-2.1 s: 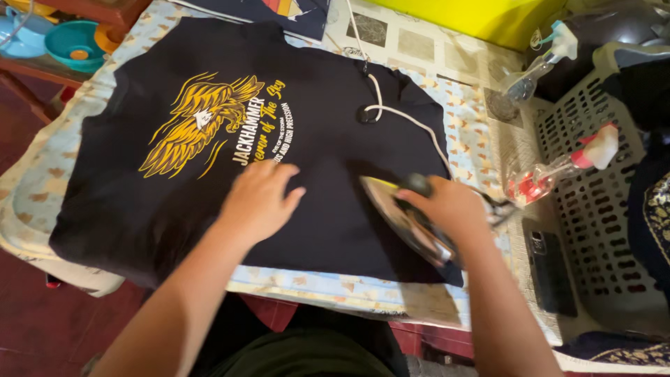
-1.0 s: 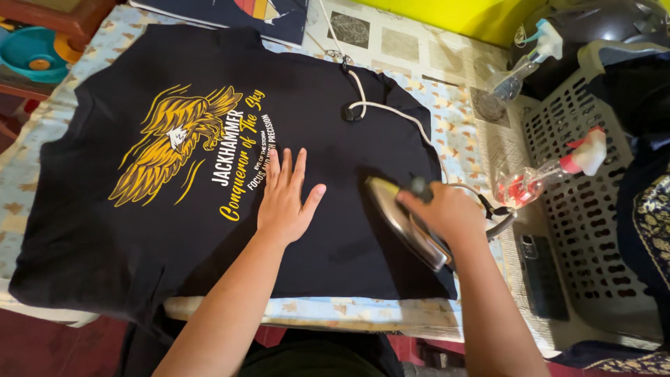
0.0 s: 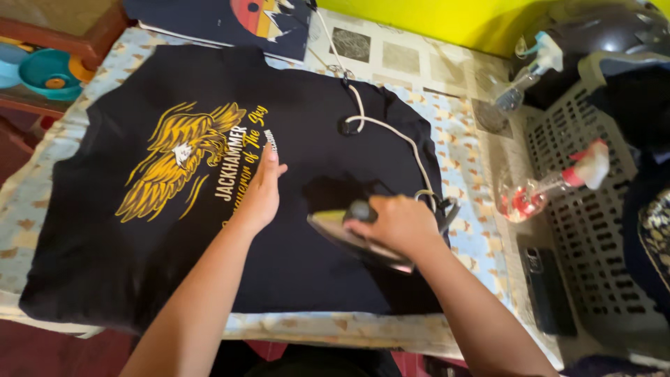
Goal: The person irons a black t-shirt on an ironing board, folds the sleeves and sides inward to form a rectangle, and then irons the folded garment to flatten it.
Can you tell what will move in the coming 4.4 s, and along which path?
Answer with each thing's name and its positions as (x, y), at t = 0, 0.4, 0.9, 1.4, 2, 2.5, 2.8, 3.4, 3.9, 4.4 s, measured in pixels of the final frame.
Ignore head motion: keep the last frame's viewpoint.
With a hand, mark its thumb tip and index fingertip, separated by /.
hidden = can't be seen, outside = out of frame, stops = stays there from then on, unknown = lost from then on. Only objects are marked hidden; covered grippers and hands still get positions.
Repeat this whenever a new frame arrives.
clothes iron: (372, 236) (359, 169) (307, 103) (272, 82) (278, 74) (272, 80) (202, 73) (197, 72) (177, 77) (191, 80)
black t-shirt with eagle print: (243, 183) (243, 183) (243, 183) (243, 183) (258, 171) (253, 163) (254, 162) (250, 161) (259, 164) (253, 160)
left hand: (272, 154)/(269, 143) (237, 148)/(216, 124) (181, 115)/(157, 95) (126, 102)/(94, 85) (103, 101)/(84, 98) (95, 96)/(82, 97) (93, 94)/(81, 96) (89, 99)/(71, 96) (89, 172)/(63, 187) (67, 176)/(53, 192)
right hand: (349, 228)/(382, 220) (332, 154)/(362, 148) (279, 82)/(311, 79) (245, 67)/(275, 63) (253, 61)/(282, 56) (250, 74)/(271, 67) (167, 64)/(203, 57) (162, 65)/(196, 58) (140, 70)/(175, 63) (153, 72)/(191, 62)

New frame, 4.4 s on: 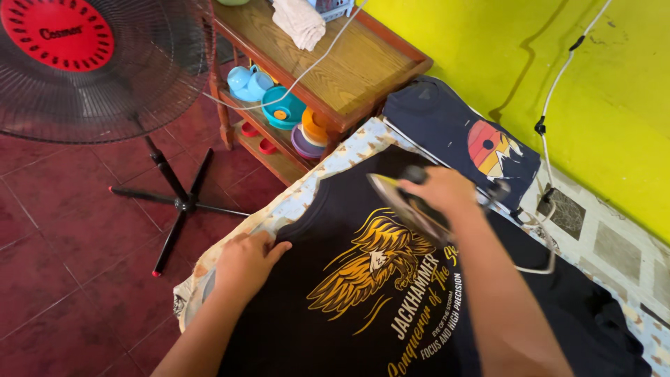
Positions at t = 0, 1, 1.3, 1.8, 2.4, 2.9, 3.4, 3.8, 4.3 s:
clothes iron: (421, 204) (352, 186) (342, 205) (354, 187) (331, 210) (398, 175) (546, 263) (439, 321) (370, 274)
black t-shirt with eagle print: (431, 304) (427, 306) (431, 309) (425, 302) (426, 306) (427, 308) (433, 308) (426, 315) (426, 321)
left hand: (289, 247)/(268, 250) (262, 277)/(248, 283) (261, 320)/(237, 326) (236, 311)/(226, 322) (235, 314)/(225, 323) (244, 311)/(227, 318) (288, 243)/(270, 238) (275, 240)/(262, 239) (251, 292)/(238, 294)
right hand: (397, 186)/(426, 186) (342, 191)/(353, 180) (333, 222)/(341, 206) (340, 184)/(354, 158) (320, 224)/(323, 200) (370, 156)/(397, 155) (519, 227)/(561, 243) (424, 285)/(452, 285) (337, 247)/(376, 243)

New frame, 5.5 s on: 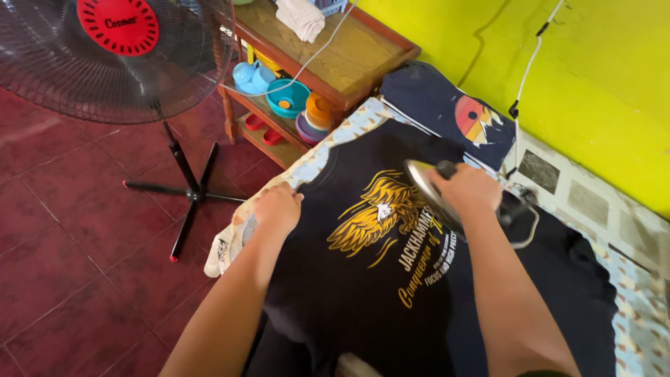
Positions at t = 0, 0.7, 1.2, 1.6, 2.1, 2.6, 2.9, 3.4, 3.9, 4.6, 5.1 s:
clothes iron: (448, 195) (386, 160) (571, 219) (495, 229) (478, 204) (453, 184) (474, 193) (593, 262) (499, 205) (497, 200) (608, 263)
black t-shirt with eagle print: (434, 254) (424, 250) (428, 247) (416, 254) stops
left hand: (301, 195)/(288, 193) (287, 203)/(281, 201) (339, 186)/(329, 168) (400, 181)/(396, 165) (401, 176)/(392, 162) (377, 160)/(367, 141) (377, 161)/(367, 140) (376, 161)/(368, 139) (450, 155)/(453, 154) (441, 146)/(442, 141) (457, 221)/(462, 206)
right hand: (428, 173)/(455, 177) (366, 153)/(386, 142) (544, 201)/(580, 212) (484, 203)/(505, 213) (464, 181)/(489, 187) (436, 166)/(458, 171) (455, 168)/(478, 180) (578, 229)/(611, 251) (482, 183)/(505, 191) (488, 168)/(506, 186) (590, 228)/(630, 247)

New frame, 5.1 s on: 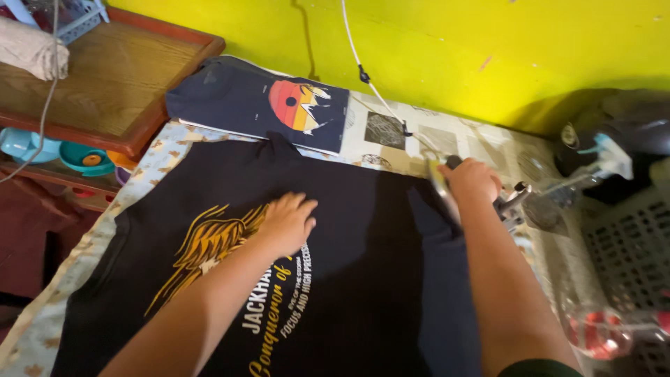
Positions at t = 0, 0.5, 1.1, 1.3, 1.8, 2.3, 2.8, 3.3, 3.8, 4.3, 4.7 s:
clothes iron: (461, 195) (376, 263) (503, 234) (458, 247) (452, 224) (419, 230) (422, 199) (364, 202) (363, 202) (379, 206) (379, 206)
left hand: (313, 220)/(313, 200) (288, 197)/(271, 169) (358, 266)/(344, 228) (351, 246)/(336, 213) (350, 229)/(343, 213) (340, 188)/(333, 166) (326, 167)/(322, 143) (284, 172)/(291, 157) (291, 155)/(296, 142) (472, 276)/(480, 272) (467, 300)/(465, 271)
right hand: (435, 168)/(472, 171) (354, 234)/(387, 235) (485, 200)/(519, 215) (441, 224)/(469, 230) (433, 196)/(461, 203) (397, 210)/(427, 212) (401, 179)/(428, 182) (342, 187)/(370, 180) (338, 183)/(363, 169) (467, 213)/(475, 215) (464, 209)/(471, 208)

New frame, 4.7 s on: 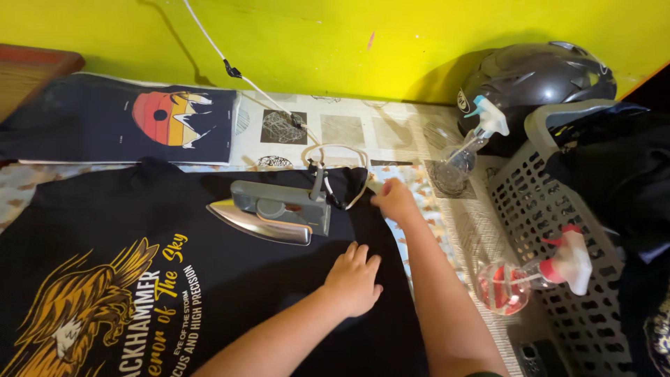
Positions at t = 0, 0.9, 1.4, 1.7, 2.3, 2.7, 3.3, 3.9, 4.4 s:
clothes iron: (272, 213) (272, 213) (272, 213) (272, 213) (263, 215) (337, 203) (381, 195) (378, 227) (449, 240)
left hand: (379, 289)/(375, 260) (390, 266)/(377, 228) (392, 265)/(380, 227) (399, 269)/(384, 226) (395, 348)/(410, 329) (274, 288)/(276, 286) (287, 220)/(267, 191) (261, 213)/(230, 180) (336, 279)/(308, 241)
right hand: (377, 194)/(384, 192) (362, 166)/(354, 168) (364, 168)/(363, 162) (385, 168)/(384, 164) (212, 211)/(233, 164) (309, 183)/(329, 177) (359, 164)/(384, 165) (358, 193)/(387, 192) (433, 199)/(461, 202)

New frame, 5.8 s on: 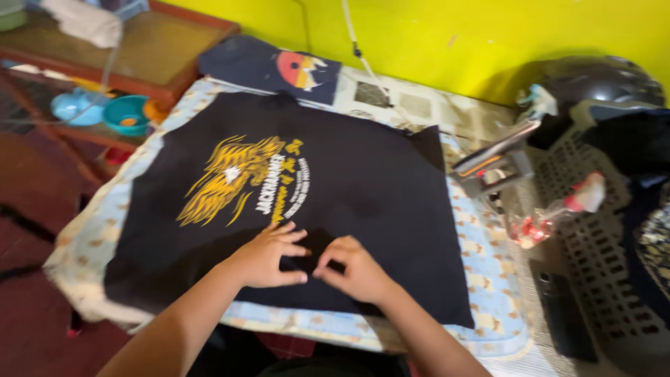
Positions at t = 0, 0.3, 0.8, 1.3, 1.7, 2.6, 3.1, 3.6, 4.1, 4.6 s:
black t-shirt with eagle print: (293, 204) (294, 204) (297, 201) (300, 188) (308, 177) (305, 173) (301, 177) (301, 178) (295, 175) (294, 179)
left hand: (301, 282)/(306, 255) (258, 305)/(276, 280) (178, 296)/(182, 277) (152, 193)/(156, 194) (207, 105)/(209, 92) (138, 180)/(135, 180) (136, 192)/(129, 188) (134, 212)/(124, 207) (262, 185)/(272, 173) (274, 182)/(275, 181)
right hand: (318, 275)/(323, 267) (296, 315)/(296, 287) (364, 303)/(348, 281) (454, 273)/(453, 261) (445, 225)/(449, 220) (443, 233)/(452, 230) (445, 235)/(455, 233) (441, 249)/(452, 243) (435, 217)/(432, 203) (425, 224)/(428, 217)

